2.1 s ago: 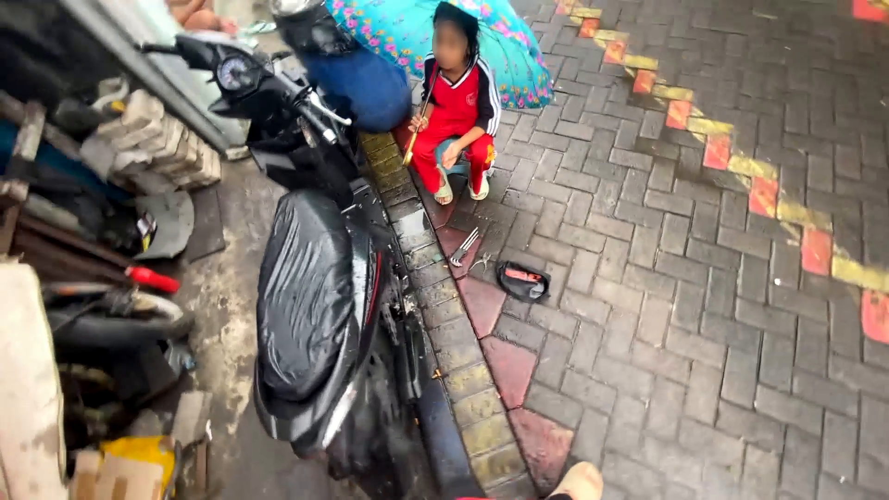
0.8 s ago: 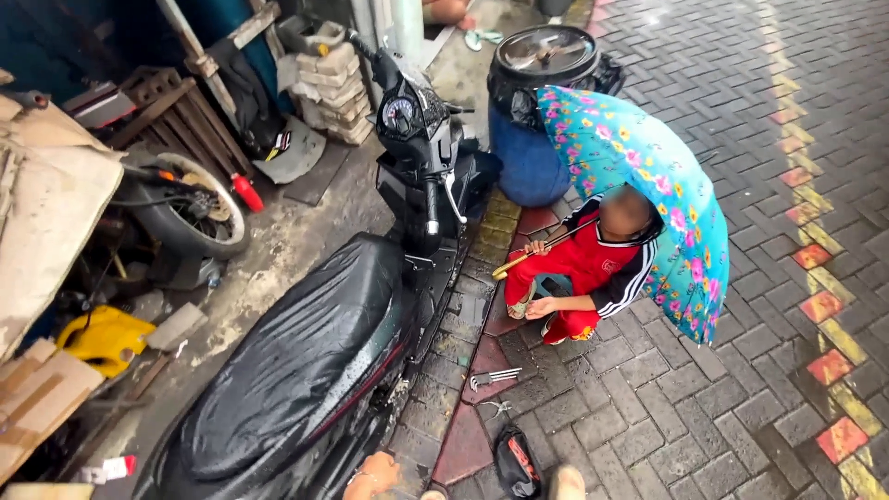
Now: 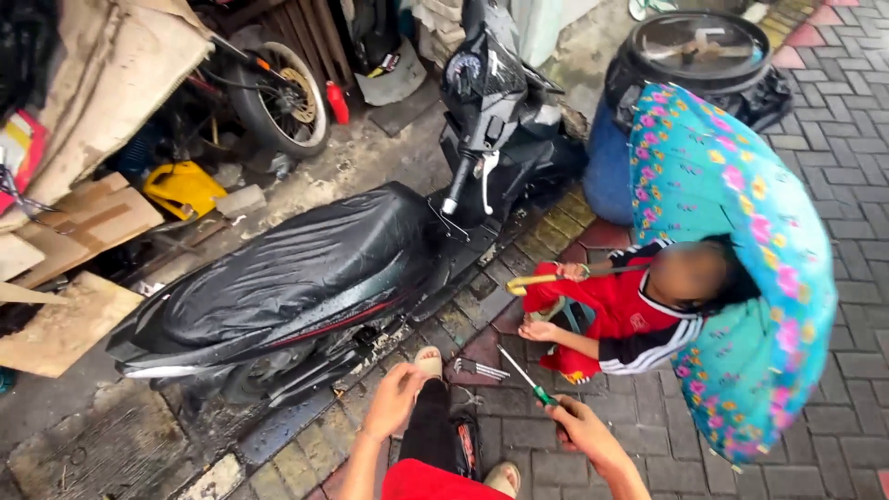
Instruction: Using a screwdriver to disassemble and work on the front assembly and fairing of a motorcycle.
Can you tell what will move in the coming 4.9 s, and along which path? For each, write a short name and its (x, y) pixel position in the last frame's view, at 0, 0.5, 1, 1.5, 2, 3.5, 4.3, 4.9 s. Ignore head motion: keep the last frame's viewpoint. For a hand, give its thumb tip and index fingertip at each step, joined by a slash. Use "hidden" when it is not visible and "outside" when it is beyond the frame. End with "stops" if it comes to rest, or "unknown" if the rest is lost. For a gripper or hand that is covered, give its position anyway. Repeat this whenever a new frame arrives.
green-handled screwdriver: (536, 389) (513, 252) (507, 161) (520, 153) (529, 148) (553, 135) (557, 131) (536, 106)
left hand: (420, 372)/(426, 380) (472, 187)/(477, 192) (497, 147)/(503, 122) (506, 147)/(506, 129) (495, 132)/(504, 122) (496, 152)/(504, 119) (499, 164)/(507, 125) (504, 125)/(505, 119)
right hand: (548, 406)/(537, 409) (528, 260)/(518, 263) (511, 168)/(512, 165) (522, 158)/(522, 156) (534, 152)/(532, 152) (567, 133)/(565, 140) (567, 134)/(564, 136) (544, 108)/(544, 106)

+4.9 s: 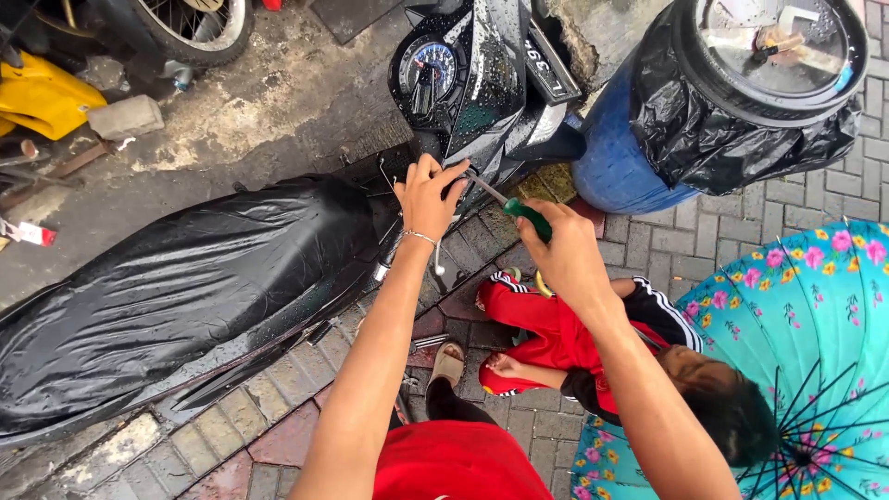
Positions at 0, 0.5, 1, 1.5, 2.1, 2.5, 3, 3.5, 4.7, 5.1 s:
green-handled screwdriver: (511, 207) (486, 181) (478, 165) (492, 177) (480, 174) (498, 181) (481, 176) (503, 187) (482, 175) (488, 176)
right hand: (523, 220)/(525, 205) (494, 180)/(511, 192) (492, 162)/(498, 180) (503, 180)/(516, 192) (494, 184)/(506, 195) (504, 180)/(520, 175) (494, 191)/(492, 185) (508, 181)/(532, 201) (501, 196)/(485, 177) (502, 183)/(466, 158)

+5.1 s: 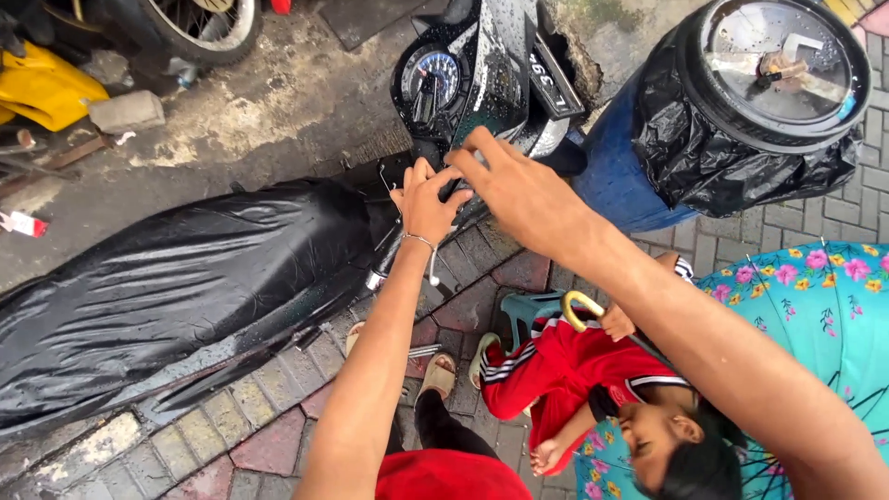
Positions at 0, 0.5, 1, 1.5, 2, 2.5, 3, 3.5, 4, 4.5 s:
green-handled screwdriver: (489, 185) (496, 186) (496, 194) (508, 204) (495, 184) (492, 182) (574, 208) (530, 209) (526, 208) (484, 196)
left hand: (470, 192)/(462, 181) (471, 191)/(468, 181) (455, 206)/(452, 185) (456, 198)/(444, 186) (465, 197)/(458, 179) (466, 189)/(462, 180) stops
right hand: (503, 193)/(468, 166) (511, 198)/(505, 175) (498, 198)/(523, 196) (515, 227)/(525, 203) (513, 195)/(504, 190) (515, 200)/(499, 189) (601, 214)/(584, 224) (545, 227)/(547, 208) (540, 226)/(538, 209) (479, 199)/(474, 179)

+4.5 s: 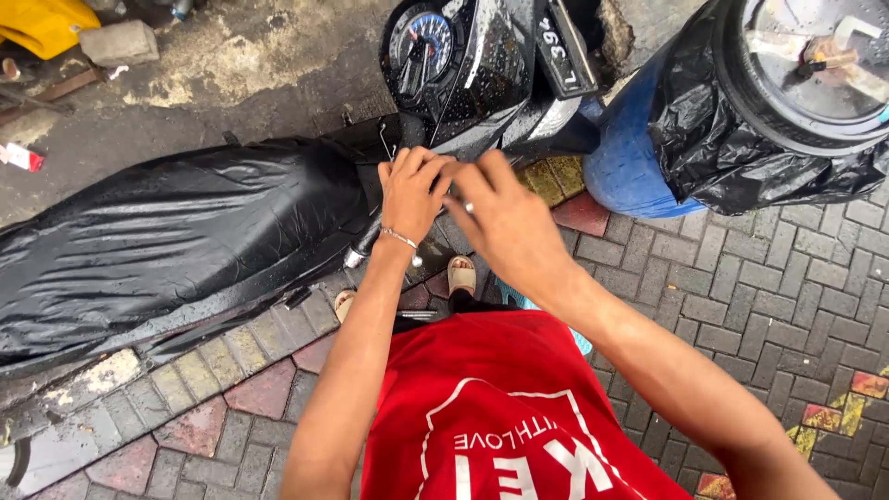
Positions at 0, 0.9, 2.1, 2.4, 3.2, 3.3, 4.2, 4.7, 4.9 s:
green-handled screwdriver: (458, 196) (444, 195) (482, 184) (482, 184) (486, 183) (495, 178) (483, 177) (479, 179) (477, 181)
right hand: (453, 198)/(449, 176) (420, 226)/(414, 201) (494, 204)/(484, 199) (502, 209)/(485, 202) (523, 206)/(505, 190) (540, 193)/(518, 180) (520, 190)/(496, 165) (505, 188)/(502, 153) (496, 196)/(500, 164)

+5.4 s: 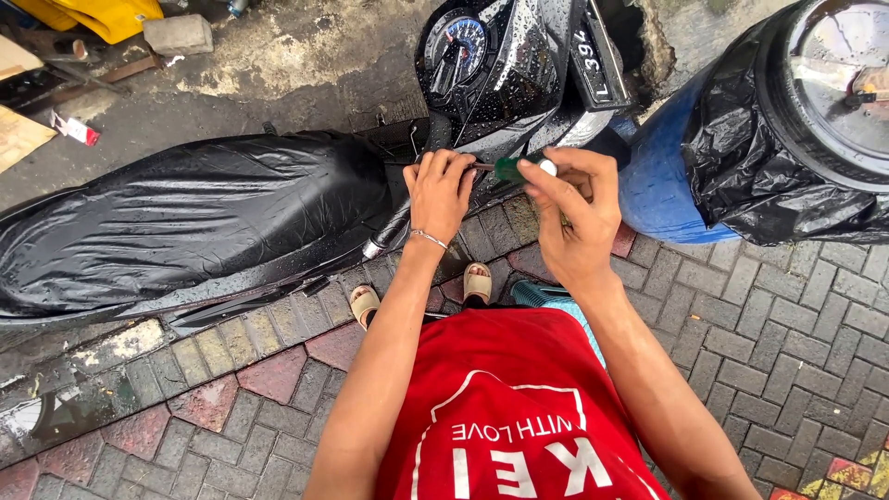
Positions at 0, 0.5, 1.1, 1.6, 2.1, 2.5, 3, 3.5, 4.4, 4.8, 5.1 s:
green-handled screwdriver: (504, 168) (503, 171) (493, 182) (521, 181) (530, 175) (522, 181) (522, 194) (543, 179) (519, 175) (514, 177) (491, 178)
right hand: (536, 178)/(522, 161) (527, 185)/(511, 172) (505, 206)/(498, 190) (535, 199)/(554, 219) (554, 175)/(546, 146) (535, 181)/(538, 154) (552, 212)/(540, 187) (574, 193)/(601, 159) (542, 182)/(553, 155) (533, 186)/(541, 157) (489, 202)/(464, 173)

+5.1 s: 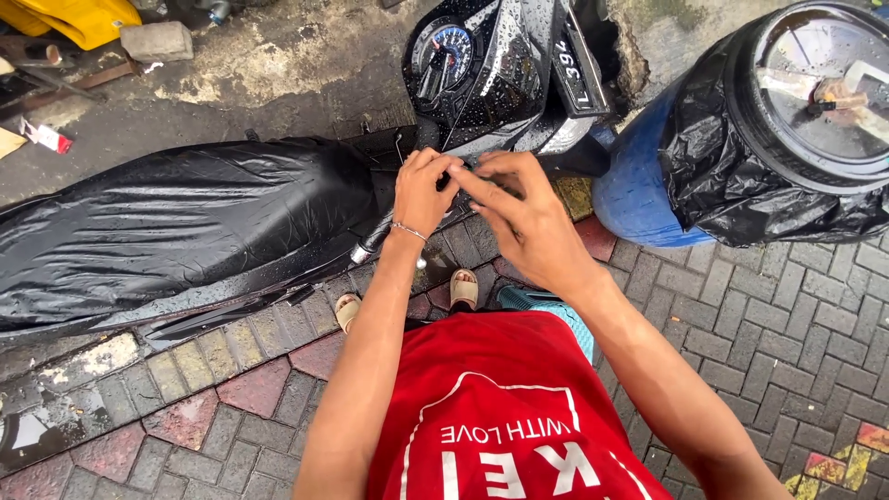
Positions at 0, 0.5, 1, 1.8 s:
green-handled screwdriver: (479, 178) (481, 171) (492, 162) (638, 255)
right hand: (477, 202)/(453, 173) (498, 180)/(472, 142) (491, 185)/(477, 170) (685, 264)/(709, 238)

